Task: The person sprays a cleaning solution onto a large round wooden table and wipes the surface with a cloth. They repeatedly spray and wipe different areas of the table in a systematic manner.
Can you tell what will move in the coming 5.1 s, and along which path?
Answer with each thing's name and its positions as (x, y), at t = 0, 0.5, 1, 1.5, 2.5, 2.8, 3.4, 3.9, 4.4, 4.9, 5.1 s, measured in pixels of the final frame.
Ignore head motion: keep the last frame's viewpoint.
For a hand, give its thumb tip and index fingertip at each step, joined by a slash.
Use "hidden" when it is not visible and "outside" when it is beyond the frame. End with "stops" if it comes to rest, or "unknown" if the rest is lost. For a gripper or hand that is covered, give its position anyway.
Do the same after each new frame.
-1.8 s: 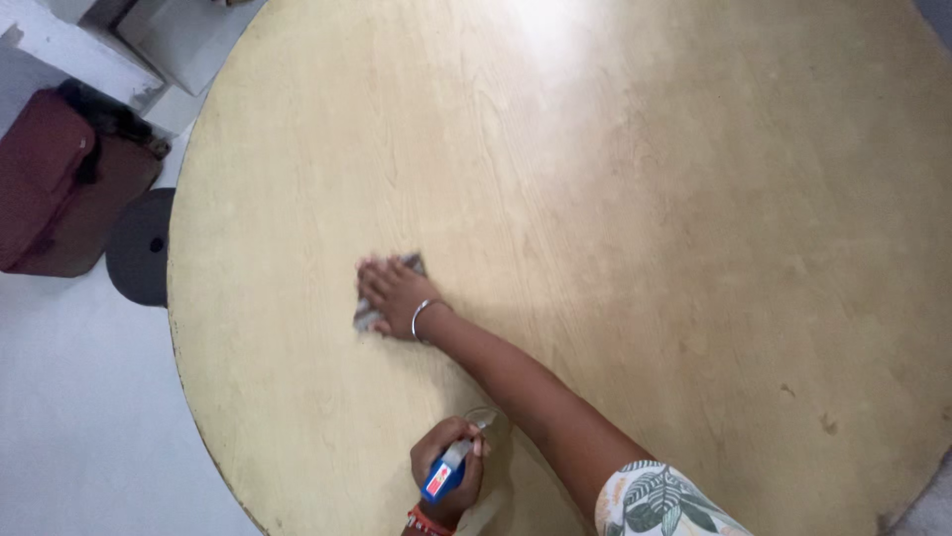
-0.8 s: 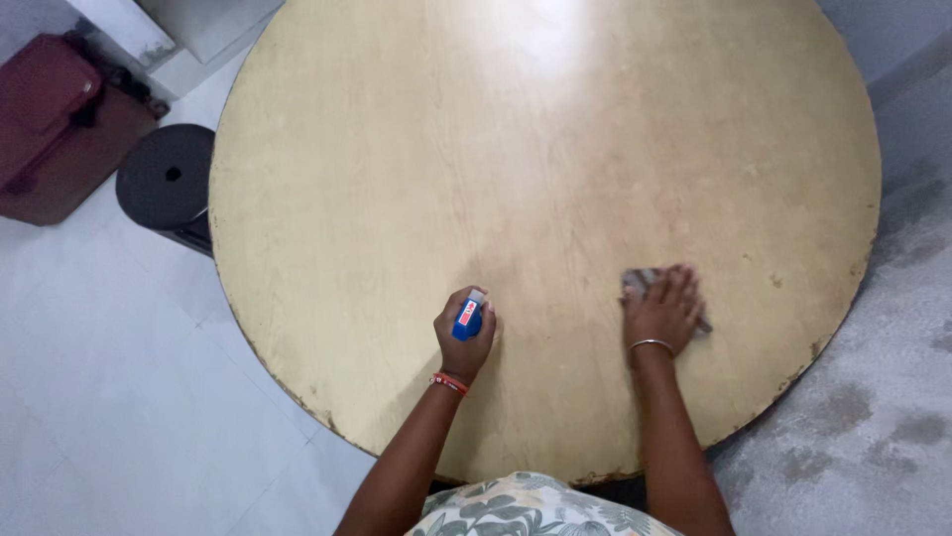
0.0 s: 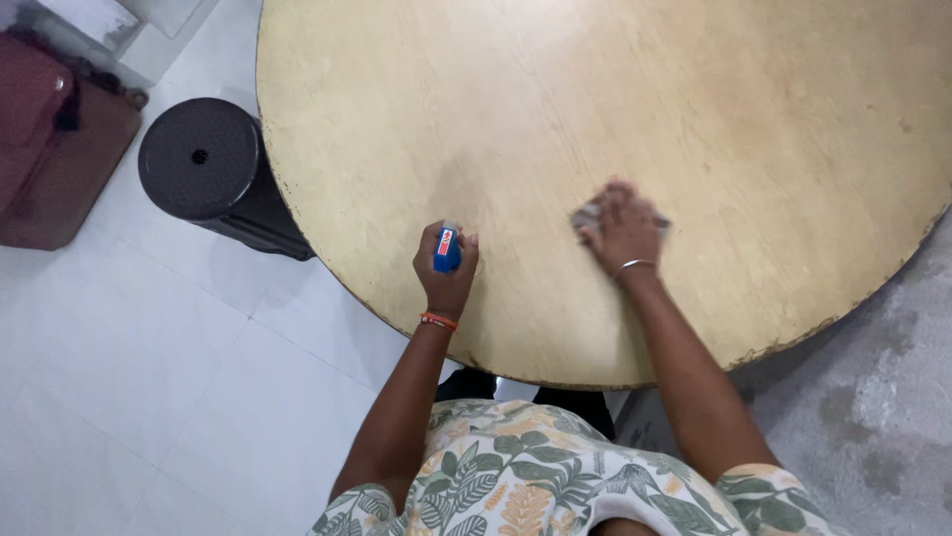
clear spray bottle with blue trigger head: (448, 250) (449, 240) (417, 230) (459, 219) (477, 219) (473, 239) (477, 235) (433, 245) (321, 234) (301, 172) (301, 138)
folded brown and grey chevron cloth: (617, 222) (587, 311) (487, 184) (735, 159) (709, 194) (729, 94) (446, 126) (618, 174) (420, 241) (421, 96) (437, 45)
left hand: (473, 236)/(457, 228) (472, 225)/(463, 219) (438, 213)/(431, 210) (483, 208)/(474, 202) (502, 206)/(492, 205) (495, 222)/(487, 217) (497, 220)/(489, 212) (452, 236)/(446, 222) (340, 226)/(336, 216) (324, 165)/(317, 156) (326, 131)/(319, 122)
right hand: (584, 231)/(607, 192) (552, 315)/(581, 277) (460, 202)/(464, 161) (705, 146)/(747, 122) (674, 196)/(708, 161) (695, 81)/(741, 54) (427, 149)/(423, 111) (586, 170)/(618, 137) (384, 253)/(405, 212) (389, 95)/(417, 61) (404, 46)/(432, 12)

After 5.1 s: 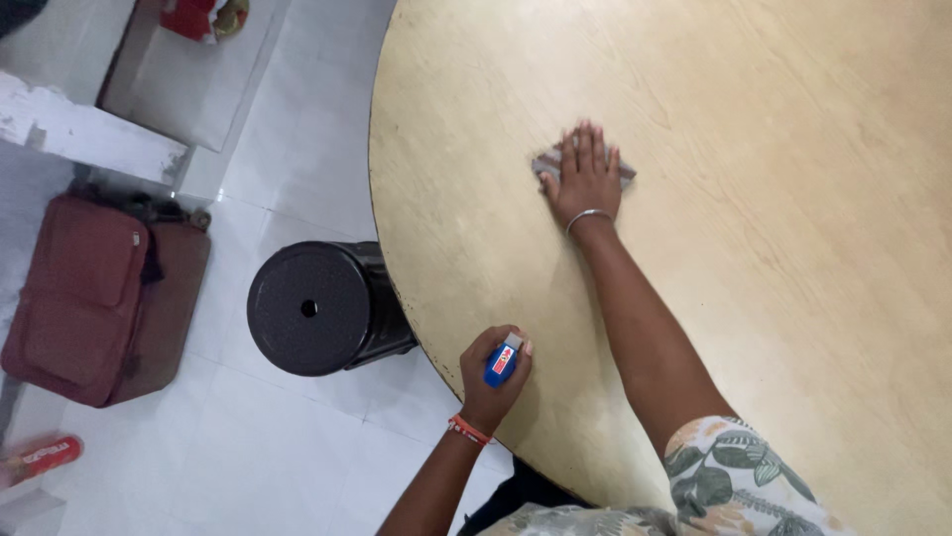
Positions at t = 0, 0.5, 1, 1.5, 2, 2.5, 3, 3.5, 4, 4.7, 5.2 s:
clear spray bottle with blue trigger head: (503, 360) (504, 317) (514, 247) (431, 201) (447, 209) (458, 198) (474, 97) (480, 78) (481, 51) outside outside
folded brown and grey chevron cloth: (583, 167) (842, 235) (729, 339) (486, 230) (570, 255) (501, 288) (552, 132) (453, 146) (598, 139) (460, 68) outside
left hand: (527, 344)/(518, 335) (532, 306)/(525, 299) (536, 248)/(529, 240) (452, 201)/(448, 187) (469, 217)/(460, 215) (484, 213)/(460, 209) (498, 112)/(470, 111) (504, 84)/(483, 88) (503, 61)/(482, 61) outside outside
right hand: (543, 175)/(570, 130) (802, 213)/(873, 195) (701, 315)/(762, 317) (464, 241)/(485, 211) (546, 248)/(590, 227) (480, 284)/(523, 264) (527, 145)/(578, 138) (409, 169)/(446, 147) (568, 147)/(623, 136) (452, 83)/(500, 83) outside

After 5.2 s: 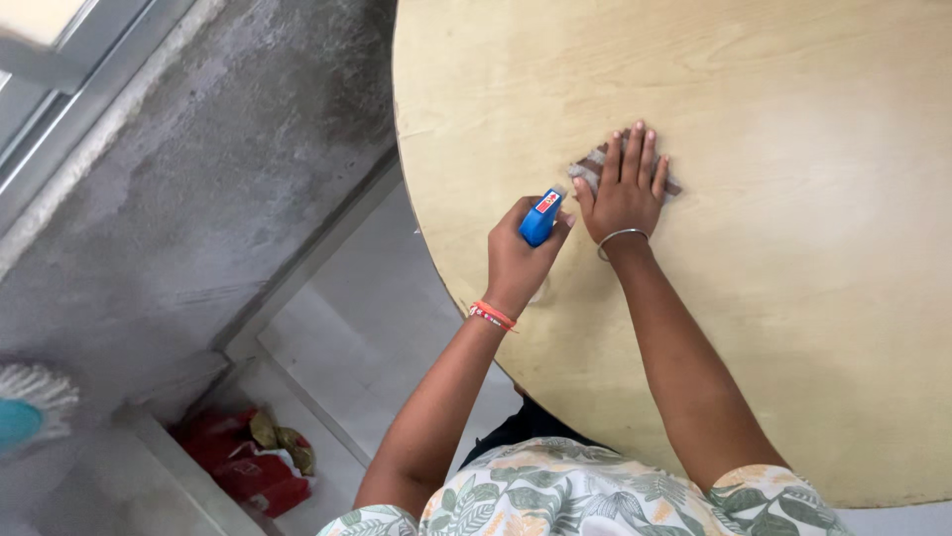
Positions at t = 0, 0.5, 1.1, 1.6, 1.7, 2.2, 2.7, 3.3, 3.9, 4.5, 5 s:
clear spray bottle with blue trigger head: (540, 225) (537, 183) (658, 183) (654, 152) (646, 158) (630, 197) (615, 169) (660, 177) (671, 204) (643, 197) (649, 213)
folded brown and grey chevron cloth: (625, 171) (592, 109) (588, 108) (574, 42) (553, 38) (536, 95) outside (591, 94) (636, 48) outside (530, 144)
left hand: (571, 219)/(555, 210) (576, 167)/(547, 154) (630, 122)/(611, 70) (604, 94)/(631, 25) (586, 83)/(601, 11) (581, 130)/(577, 72) (665, 1)/outside (616, 138)/(632, 83) (667, 103)/(684, 43) (733, 23)/outside (560, 185)/(570, 133)
right hand: (576, 181)/(619, 133) (556, 219)/(562, 159) (633, 189)/(657, 162) (635, 144)/(686, 116) (622, 153)/(664, 120) (600, 191)/(618, 168) (596, 158)/(612, 137) (636, 159)/(646, 159) (647, 195)/(662, 186) (622, 177)/(637, 167) (626, 192)/(645, 182)

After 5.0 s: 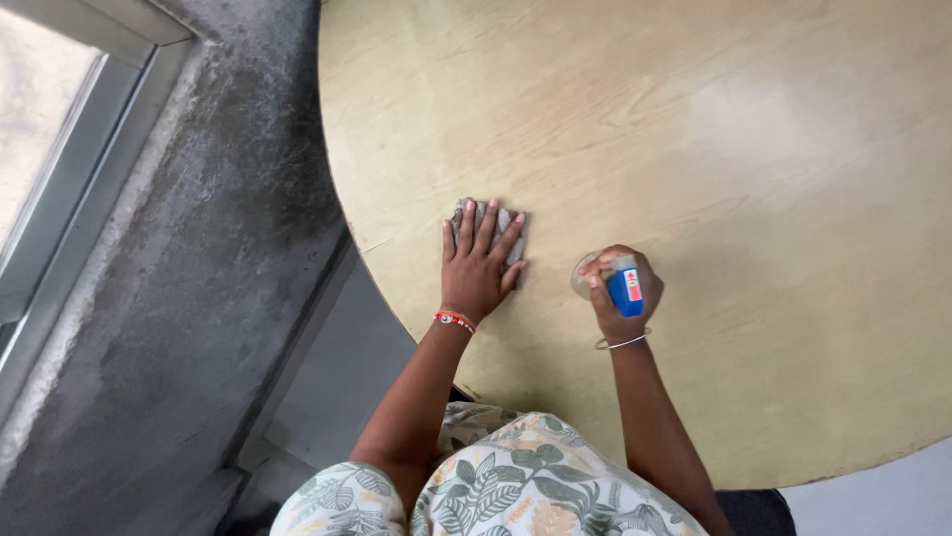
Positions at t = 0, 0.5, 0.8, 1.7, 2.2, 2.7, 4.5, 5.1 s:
clear spray bottle with blue trigger head: (616, 284) (600, 273) (609, 252) (602, 260) (605, 258) (605, 228) (655, 262) (645, 283)
folded brown and grey chevron cloth: (486, 235) (495, 42) outside (445, 221) outside outside hidden (528, 225)
left hand: (524, 261)/(521, 214) (537, 70)/(528, 14) outside (481, 237)/(467, 190) outside outside unknown
right hand: (589, 270)/(604, 255) (570, 259)/(588, 244) (585, 242)/(606, 231) (580, 247)/(591, 240) (582, 245)/(603, 230) (579, 213)/(600, 211) (663, 256)/(665, 246) (631, 265)/(660, 260)

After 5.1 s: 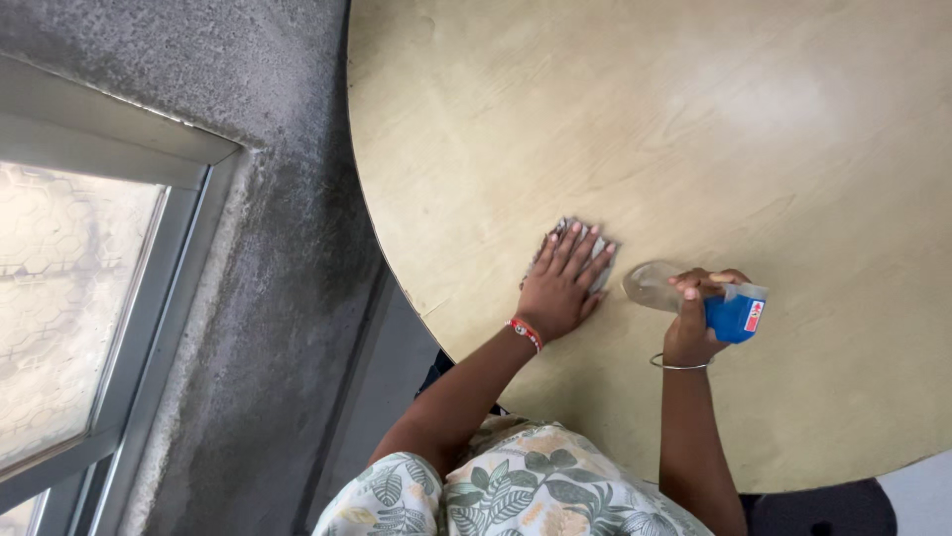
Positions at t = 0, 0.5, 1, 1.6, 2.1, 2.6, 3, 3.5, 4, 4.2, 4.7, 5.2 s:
clear spray bottle with blue trigger head: (705, 302) (703, 318) (706, 303) (705, 312) (713, 309) (703, 270) (691, 277) (714, 302) (706, 286) (706, 278) (720, 311) (711, 321)
folded brown and grey chevron cloth: (571, 258) (652, 134) (729, 41) (495, 251) (453, 27) (506, 144) (547, 234) (434, 193) (519, 182) (553, 178) (639, 166) (553, 310)
left hand: (604, 292)/(610, 240) (688, 177)/(704, 124) (749, 94)/(781, 32) (533, 271)/(530, 224) (490, 45)/outside unknown
right hand: (688, 286)/(716, 276) (689, 303)/(716, 295) (687, 289)/(705, 281) (687, 292)/(712, 286) (689, 288)/(711, 285) (672, 253)/(692, 248) (666, 258)/(687, 253) (694, 283)/(720, 273) (680, 270)/(702, 263) (678, 263)/(702, 254) (697, 292)/(724, 284) (683, 311)/(711, 297)

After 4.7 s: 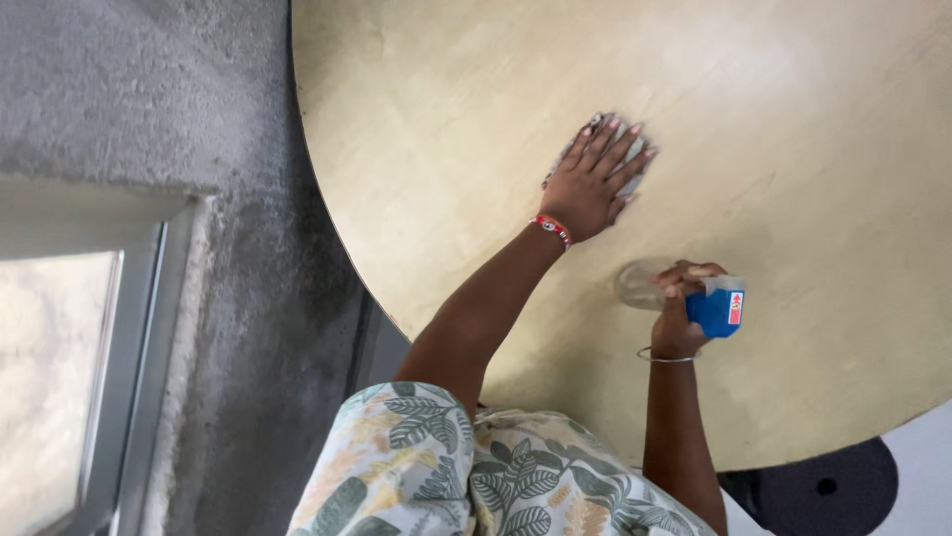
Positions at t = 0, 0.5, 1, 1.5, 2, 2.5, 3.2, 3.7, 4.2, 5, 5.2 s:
clear spray bottle with blue trigger head: (692, 298) (685, 308) (693, 328) (673, 299) (688, 304) (709, 300) (683, 281) (697, 329) (709, 374) (717, 384) (712, 421)
folded brown and grey chevron cloth: (601, 156) (529, 310) (494, 93) (496, 67) (464, 312) (355, 133) (381, 182) (543, 339) (625, 168) (675, 232) (684, 289)
left hand: (627, 198)/(648, 145) (564, 326)/(559, 286) (532, 121)/(522, 67) (533, 95)/(525, 36) (502, 312)/(479, 274) (393, 141)/(370, 91) (421, 197)/(399, 147) (577, 357)/(573, 315) (654, 199)/(668, 147) (701, 262)/(712, 212) (701, 299)/(711, 263)
right hand: (668, 281)/(694, 271) (657, 300)/(683, 284) (669, 316)/(693, 298) (643, 287)/(670, 271) (664, 294)/(680, 280) (679, 284)/(707, 265) (659, 272)/(679, 257) (669, 321)/(694, 300) (686, 365)/(696, 352) (685, 381)/(696, 356) (681, 417)/(706, 397)

